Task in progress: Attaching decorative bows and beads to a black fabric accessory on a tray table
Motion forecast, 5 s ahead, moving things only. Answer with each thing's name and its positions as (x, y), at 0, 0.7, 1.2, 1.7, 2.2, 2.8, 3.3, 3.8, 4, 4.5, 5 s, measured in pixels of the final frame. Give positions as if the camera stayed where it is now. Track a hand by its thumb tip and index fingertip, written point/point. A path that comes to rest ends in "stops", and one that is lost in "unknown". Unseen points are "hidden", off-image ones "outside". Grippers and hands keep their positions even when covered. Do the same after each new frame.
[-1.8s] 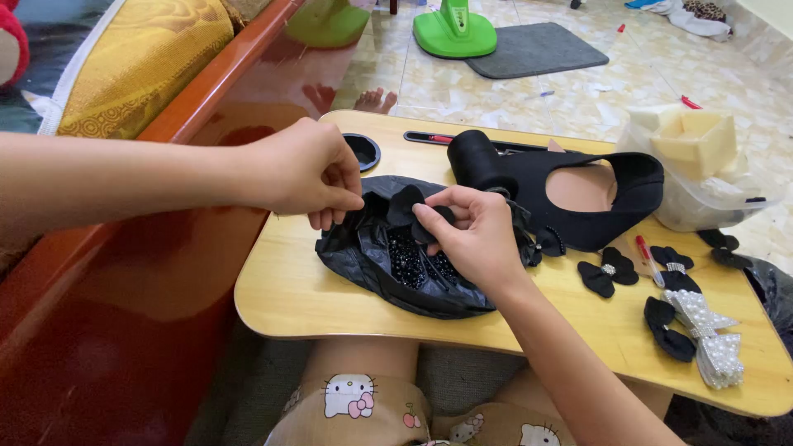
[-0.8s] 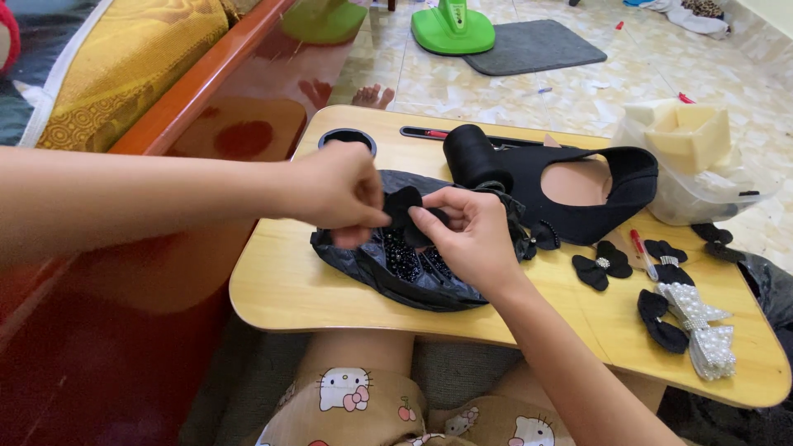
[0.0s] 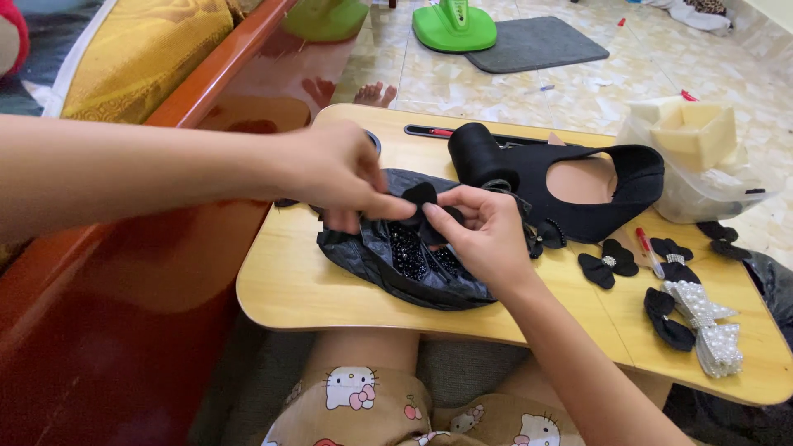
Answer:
black fabric bow with small rhinestone: (429, 209) (427, 219) (428, 219) (422, 210) (472, 208) (466, 207) (461, 195) (446, 204) (445, 205) (448, 198) (446, 206)
left hand: (396, 216)/(373, 204) (342, 204)/(337, 213) (332, 202)/(329, 209) (400, 209)/(403, 214) (404, 204)/(397, 217) (452, 205)/(444, 214) (440, 195)/(437, 200) (453, 180)/(442, 182) (440, 199)/(436, 191) (430, 192)/(414, 205) (436, 196)/(434, 192)
right hand: (431, 210)/(428, 203) (430, 212)/(426, 212) (434, 212)/(429, 213) (423, 214)/(422, 205) (463, 183)/(462, 196) (459, 186)/(458, 199) (453, 196)/(457, 201) (436, 208)/(439, 207) (429, 218)/(434, 218) (457, 197)/(463, 210) (445, 205)/(454, 211)

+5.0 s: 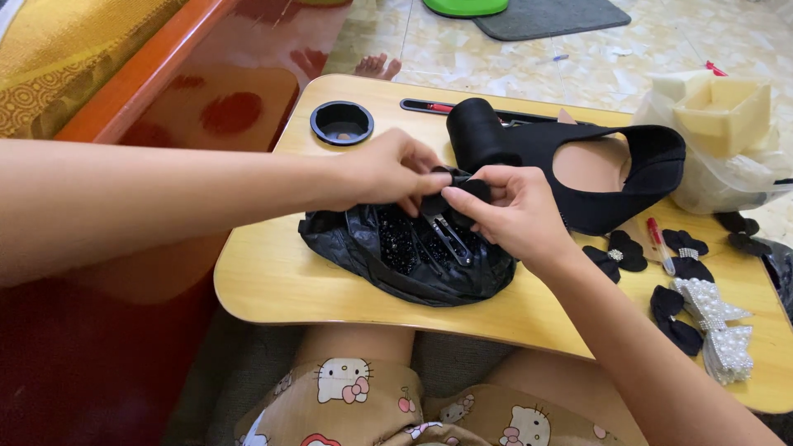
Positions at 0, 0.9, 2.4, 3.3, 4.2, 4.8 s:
black fabric bow with small rhinestone: (452, 195) (432, 208) (444, 199) (455, 195) (443, 205) (439, 215)
left hand: (441, 183)/(440, 178) (365, 178)/(352, 178) (376, 180)/(358, 180) (411, 215)/(416, 196) (428, 230)/(424, 191) (431, 229)/(429, 211)
right hand: (451, 194)/(461, 200) (429, 210)/(438, 215) (446, 198)/(455, 205) (456, 195)/(465, 203) (435, 209)/(444, 215) (439, 219)/(443, 217)

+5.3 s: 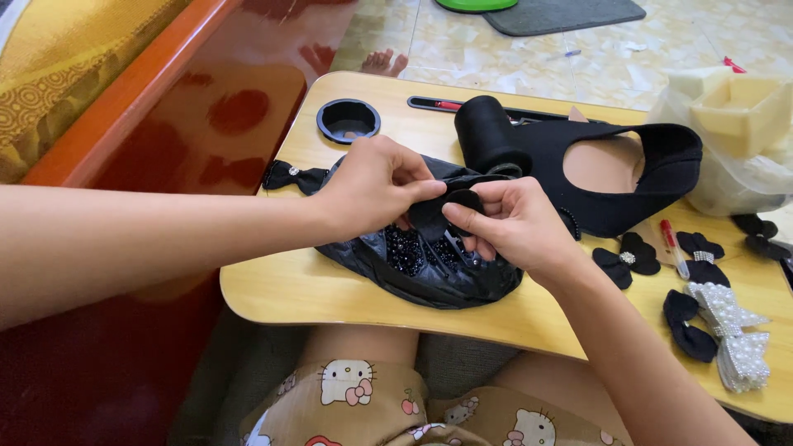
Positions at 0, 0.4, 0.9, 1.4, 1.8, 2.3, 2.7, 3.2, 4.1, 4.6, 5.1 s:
black fabric bow with small rhinestone: (442, 212) (443, 211) (460, 194) (474, 180) (462, 177) (454, 188) (395, 211) (402, 189) (433, 206) (433, 216) (432, 217)
left hand: (434, 187)/(433, 192) (429, 173)/(428, 179) (407, 144)/(400, 179) (444, 172)/(446, 179) (431, 174)/(436, 183) (424, 182)/(431, 191) (402, 205)/(399, 197) (406, 183)/(400, 179) (436, 196)/(440, 196) (444, 202)/(443, 202) (443, 211)/(443, 206)
right hand: (448, 213)/(457, 225) (451, 214)/(460, 226) (464, 196)/(473, 209) (488, 169)/(490, 198) (524, 145)/(507, 182) (484, 185)/(484, 182) (464, 186)/(459, 194) (471, 182)/(468, 184) (469, 189)/(465, 196) (459, 193)/(455, 200) (454, 195)/(457, 211)

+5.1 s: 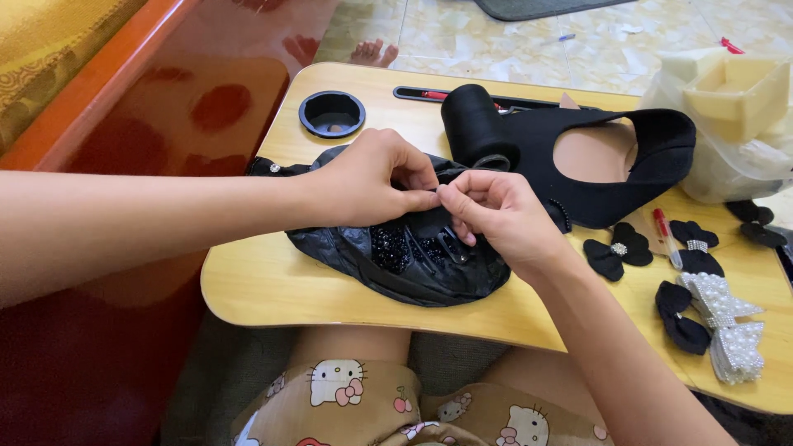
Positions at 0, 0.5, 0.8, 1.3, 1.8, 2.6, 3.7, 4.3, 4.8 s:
black fabric bow with small rhinestone: (419, 212) (417, 202) (418, 209) (409, 203) (378, 209) (426, 199) (416, 209) (415, 210) (326, 212)
left hand: (429, 205)/(431, 200) (417, 192)/(420, 191) (418, 198)/(420, 197) (408, 190)/(409, 190) (380, 205)/(375, 204) (426, 190)/(424, 191) (417, 193)/(417, 199) (422, 196)/(414, 199) (330, 196)/(326, 199)
right hand: (441, 189)/(444, 206) (442, 197)/(447, 200) (447, 200)/(444, 206) (463, 188)/(455, 196) (463, 189)/(455, 197) (461, 175)/(458, 190) (456, 192)/(445, 200) (443, 196)/(436, 200) (456, 193)/(447, 199)

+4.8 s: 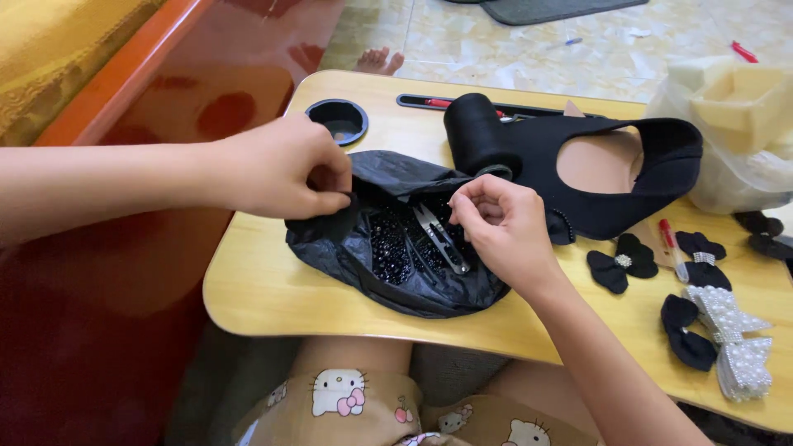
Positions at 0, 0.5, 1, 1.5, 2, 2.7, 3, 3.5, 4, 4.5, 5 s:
black fabric bow with small rhinestone: (330, 219) (417, 209) (367, 196) (357, 198) (356, 202) (359, 209) (393, 239) (411, 234) (359, 201) (393, 205) (433, 218)
left hand: (333, 203)/(329, 206) (425, 197)/(419, 197) (377, 180)/(369, 180) (360, 180)/(355, 187) (359, 184)/(355, 189) (362, 192)/(360, 196) (399, 229)/(393, 229) (420, 215)/(418, 217) (363, 183)/(357, 187) (402, 188)/(395, 190) (444, 202)/(440, 203)
right hand: (460, 201)/(451, 207) (465, 193)/(456, 183) (466, 196)/(457, 184) (464, 196)/(458, 188) (463, 197)/(456, 188) (460, 201)/(450, 192) (420, 209)/(414, 197) (434, 201)/(434, 223) (435, 206)/(441, 237) (448, 199)/(440, 214) (467, 182)/(456, 206)

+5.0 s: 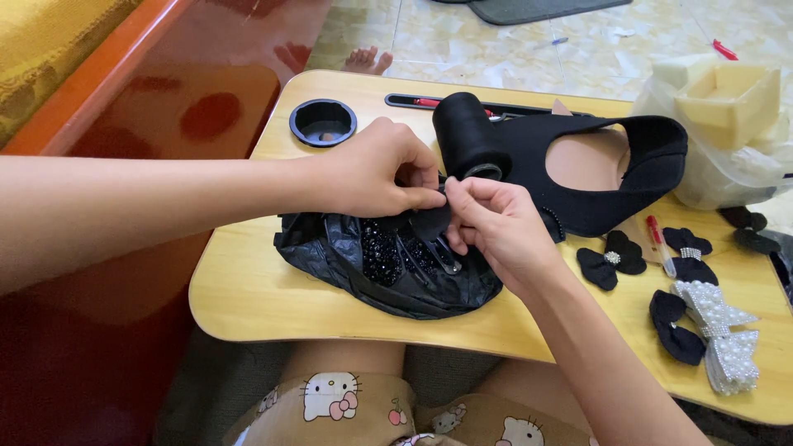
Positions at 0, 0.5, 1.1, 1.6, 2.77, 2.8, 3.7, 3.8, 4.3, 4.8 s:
black fabric bow with small rhinestone: (419, 218) (423, 218) (415, 189) (419, 195) (352, 192) (348, 192) (430, 211) (428, 214) (409, 220) (349, 203)
left hand: (429, 201)/(425, 203) (434, 201)/(428, 201) (422, 175)/(419, 179) (427, 183)/(428, 184) (366, 177)/(357, 180) (360, 176)/(352, 180) (439, 195)/(433, 197) (436, 197)/(430, 200) (421, 206)/(413, 209) (356, 184)/(344, 189)
right hand: (452, 181)/(441, 205) (452, 178)/(440, 203) (478, 163)/(463, 172) (459, 179)/(449, 179) (490, 170)/(499, 183) (488, 173)/(499, 186) (458, 193)/(454, 202) (455, 194)/(453, 206) (445, 197)/(445, 218) (437, 196)/(437, 221)

